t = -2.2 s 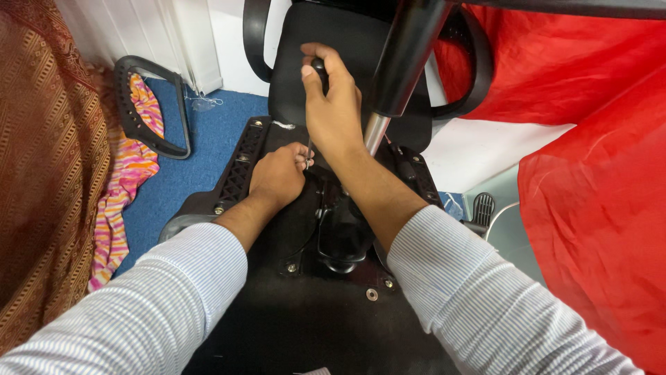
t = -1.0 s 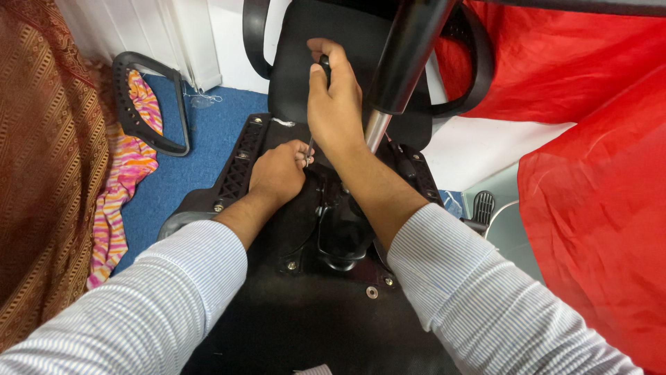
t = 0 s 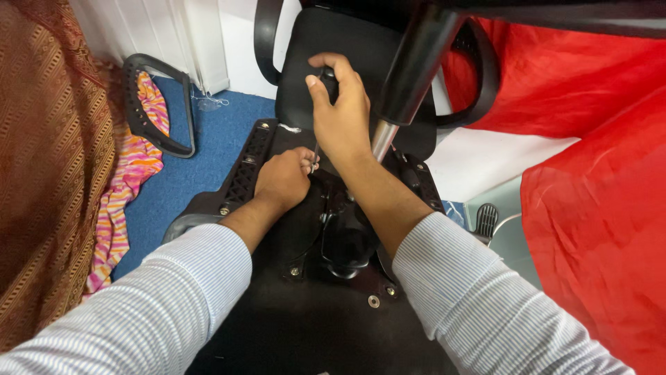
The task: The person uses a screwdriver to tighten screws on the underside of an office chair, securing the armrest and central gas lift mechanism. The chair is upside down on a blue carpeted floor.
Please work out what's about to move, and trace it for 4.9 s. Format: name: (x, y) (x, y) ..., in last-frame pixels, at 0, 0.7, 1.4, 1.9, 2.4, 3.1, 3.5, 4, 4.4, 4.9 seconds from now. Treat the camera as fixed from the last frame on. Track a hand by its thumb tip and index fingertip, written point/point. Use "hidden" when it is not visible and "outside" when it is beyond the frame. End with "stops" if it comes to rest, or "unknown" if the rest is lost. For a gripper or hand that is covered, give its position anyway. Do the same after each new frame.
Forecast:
right hand: (309, 74)/(312, 55) (323, 79)/(323, 58) (310, 69)/(320, 57) (315, 75)/(322, 60) (316, 73)/(321, 52) (313, 85)/(315, 64) (311, 82)/(314, 59) (311, 70)/(315, 53) (307, 66)/(315, 55) (318, 71)/(314, 48)

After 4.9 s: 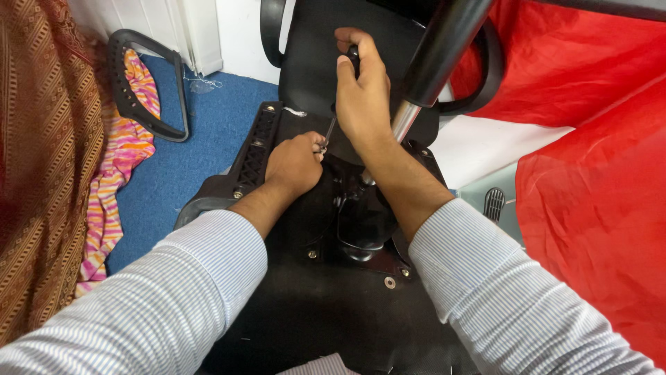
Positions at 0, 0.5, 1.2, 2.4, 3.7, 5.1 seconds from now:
right hand: (341, 54)/(338, 28) (321, 57)/(326, 36) (337, 51)/(337, 32) (335, 49)/(339, 29) (337, 56)/(335, 54) (338, 62)/(338, 36)

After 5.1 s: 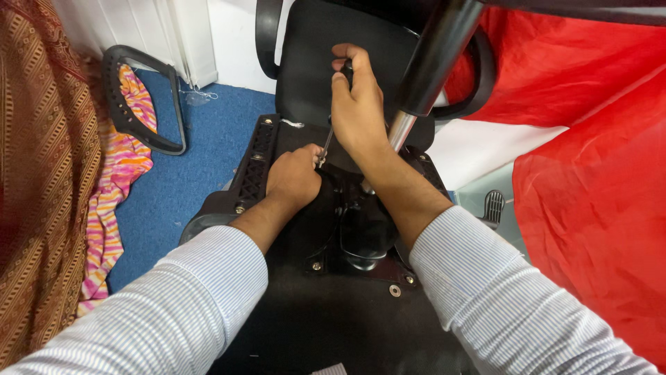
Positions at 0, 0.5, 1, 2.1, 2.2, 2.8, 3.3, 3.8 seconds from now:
right hand: (336, 74)/(335, 49) (330, 62)/(330, 44) (327, 83)/(326, 65) (335, 62)/(334, 58) (341, 71)/(336, 61) (328, 82)/(331, 67) (336, 73)/(337, 37) (327, 87)/(327, 60)

